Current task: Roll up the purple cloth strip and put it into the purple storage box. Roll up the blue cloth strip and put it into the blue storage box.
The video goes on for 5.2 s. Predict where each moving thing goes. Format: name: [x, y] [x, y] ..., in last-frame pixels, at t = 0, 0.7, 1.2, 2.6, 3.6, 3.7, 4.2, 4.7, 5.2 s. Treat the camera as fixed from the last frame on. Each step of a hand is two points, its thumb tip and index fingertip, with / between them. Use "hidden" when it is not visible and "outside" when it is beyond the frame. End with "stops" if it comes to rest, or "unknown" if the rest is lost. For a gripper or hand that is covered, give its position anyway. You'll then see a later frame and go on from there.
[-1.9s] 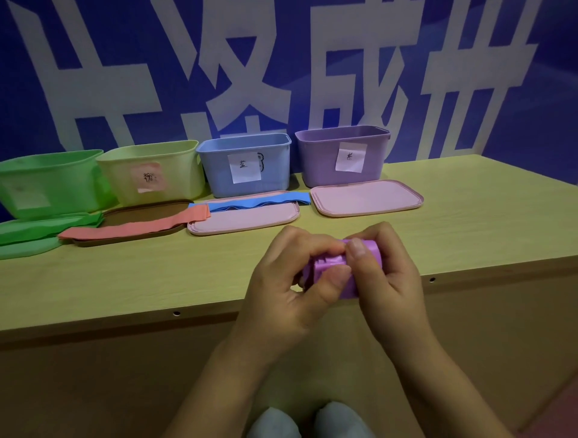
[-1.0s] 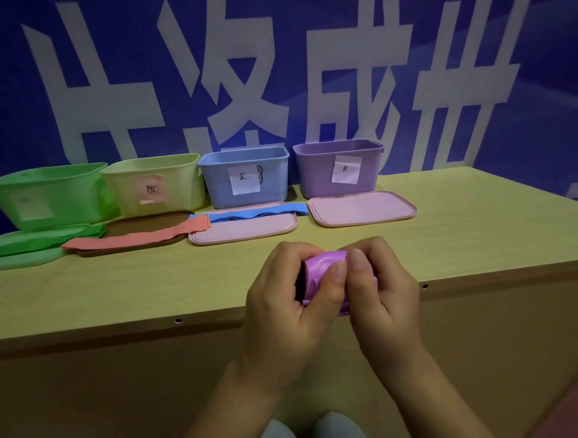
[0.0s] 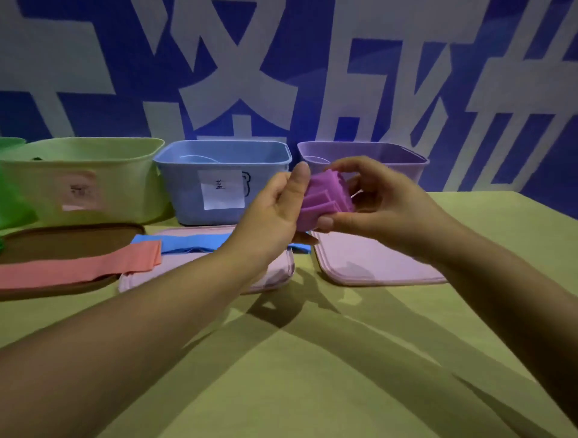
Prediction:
purple cloth strip: [323, 200] [345, 137] [336, 190] hidden hidden hidden hidden hidden hidden
blue cloth strip: [206, 243] [206, 243] [206, 243] [274, 239] [209, 124] [220, 145] hidden hidden hidden
left hand: [302, 159]/[317, 178] [322, 129]/[321, 117] [326, 151]/[325, 138] [259, 233]/[269, 236] [208, 120]/[197, 123] [224, 140]/[214, 131] unknown
right hand: [320, 221]/[325, 166] [341, 145]/[341, 128] [339, 202]/[334, 186] [283, 235]/[290, 229] [221, 21]/outside outside unknown

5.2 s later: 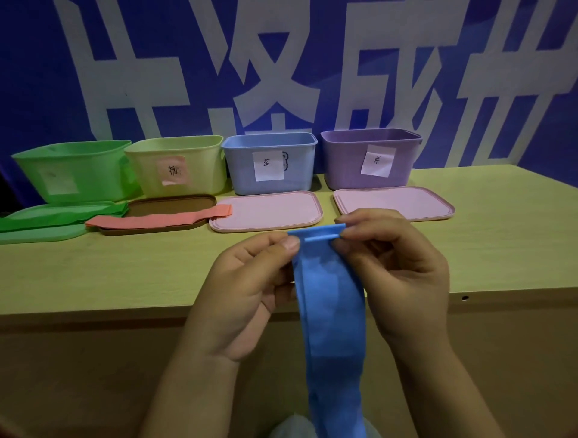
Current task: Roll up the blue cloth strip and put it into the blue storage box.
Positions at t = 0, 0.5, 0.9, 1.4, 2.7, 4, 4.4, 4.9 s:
blue cloth strip: [331, 321] [321, 313] [329, 314] [329, 328] [330, 324] [337, 347] [333, 348] [332, 360]
left hand: [298, 248]/[318, 244] [300, 255]/[315, 255] [312, 256]/[331, 232] [307, 254]/[327, 230] [325, 272]/[326, 239] [318, 281]/[322, 284] [306, 280]/[320, 289] [307, 292]/[312, 304]
right hand: [338, 240]/[337, 238] [334, 257]/[337, 251] [334, 252]/[330, 248] [335, 250]/[334, 244] [335, 254]/[336, 246] [337, 288]/[343, 281] [335, 292]/[339, 284] [328, 297]/[330, 292]

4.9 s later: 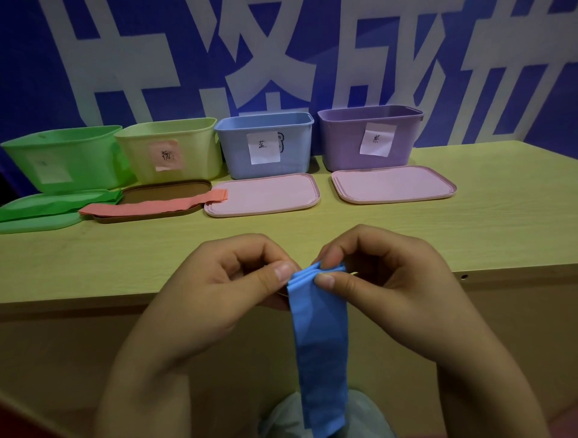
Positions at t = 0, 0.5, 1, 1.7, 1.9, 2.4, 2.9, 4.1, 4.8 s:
blue cloth strip: [321, 341] [325, 329] [314, 336] [300, 336] [318, 326] [329, 286] [328, 267] [321, 255] [335, 270]
left hand: [296, 273]/[302, 286] [313, 281]/[316, 260] [302, 267]/[308, 250] [306, 258]/[297, 231] [310, 256]/[310, 210] [303, 241]/[303, 228] [317, 250]/[310, 233] [297, 225]/[302, 207] [308, 240]/[314, 228]
right hand: [319, 278]/[321, 272] [315, 268]/[319, 258] [319, 269]/[315, 261] [319, 259]/[308, 240] [326, 241]/[319, 233] [322, 176]/[322, 165] [316, 159]/[316, 146] [308, 124]/[302, 109] [323, 134]/[316, 114]

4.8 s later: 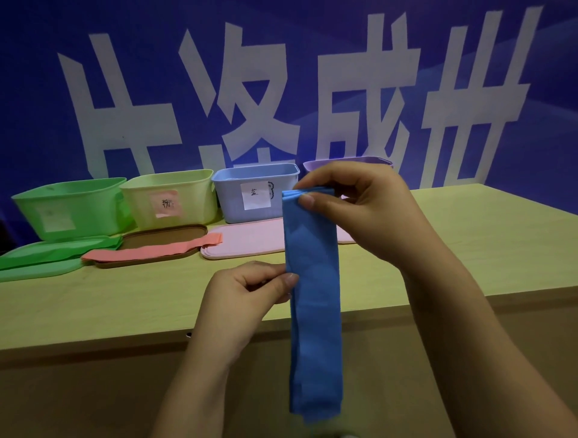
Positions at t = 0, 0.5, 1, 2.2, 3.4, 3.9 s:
blue cloth strip: [314, 300] [320, 295] [316, 305] [313, 338] [297, 347] [304, 345]
left hand: [293, 276]/[298, 266] [307, 274]/[307, 268] [305, 282]/[307, 279] [302, 264]/[296, 232] [300, 278]/[312, 262] [298, 265]/[310, 259]
right hand: [299, 195]/[293, 182] [292, 193]/[290, 184] [302, 214]/[300, 207] [312, 266]/[318, 260] [310, 278]/[303, 264] [315, 261]/[303, 249]

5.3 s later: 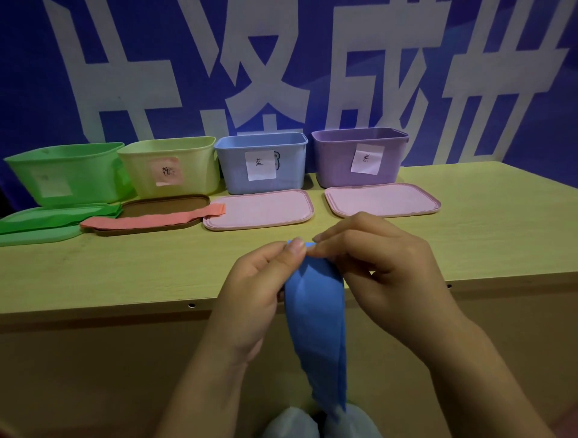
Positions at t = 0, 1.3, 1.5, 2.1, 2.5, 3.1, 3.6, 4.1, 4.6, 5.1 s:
blue cloth strip: [318, 321] [318, 316] [315, 311] [319, 313] [314, 320] [321, 328] [300, 312] [314, 297] [315, 292] [331, 296]
left hand: [313, 236]/[332, 250] [323, 253]/[335, 258] [317, 246]/[334, 234] [316, 240]/[328, 235] [305, 247]/[328, 243] [316, 255]/[338, 247] [306, 255]/[315, 239] [298, 248]/[307, 225] [298, 234]/[313, 216] [305, 242]/[316, 220]
right hand: [338, 248]/[312, 246] [325, 220]/[319, 214] [327, 222]/[319, 216] [328, 220]/[327, 216] [329, 250]/[318, 241] [327, 254]/[317, 249] [310, 250]/[291, 226] [332, 226]/[306, 203] [336, 227]/[311, 201] [331, 233]/[309, 205]

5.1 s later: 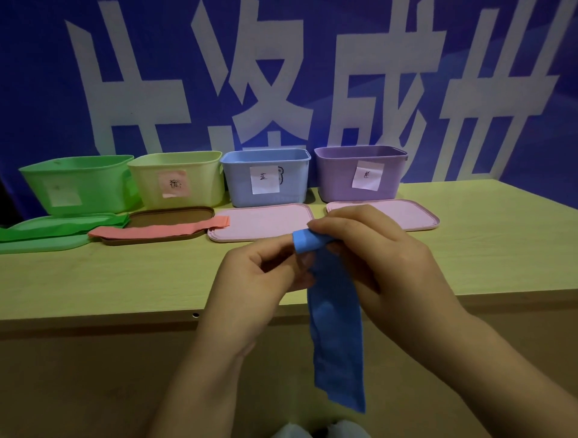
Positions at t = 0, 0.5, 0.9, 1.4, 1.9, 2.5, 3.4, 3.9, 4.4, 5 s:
blue cloth strip: [333, 307] [335, 315] [331, 319] [331, 317] [327, 316] [332, 314] [343, 289] [341, 294] [339, 299] [326, 313]
left hand: [308, 255]/[319, 234] [324, 261]/[328, 235] [332, 262]/[340, 242] [331, 256]/[348, 244] [331, 264]/[345, 259] [326, 270]/[319, 220] [334, 242]/[348, 226] [331, 242]/[345, 233] [338, 265]/[340, 242] [327, 267]/[328, 238]
right hand: [334, 247]/[313, 220] [345, 244]/[322, 222] [347, 248]/[325, 230] [350, 246]/[336, 231] [340, 262]/[315, 242] [347, 250]/[328, 227] [352, 224]/[339, 205] [354, 222]/[343, 205] [350, 247]/[334, 228] [334, 250]/[314, 231]

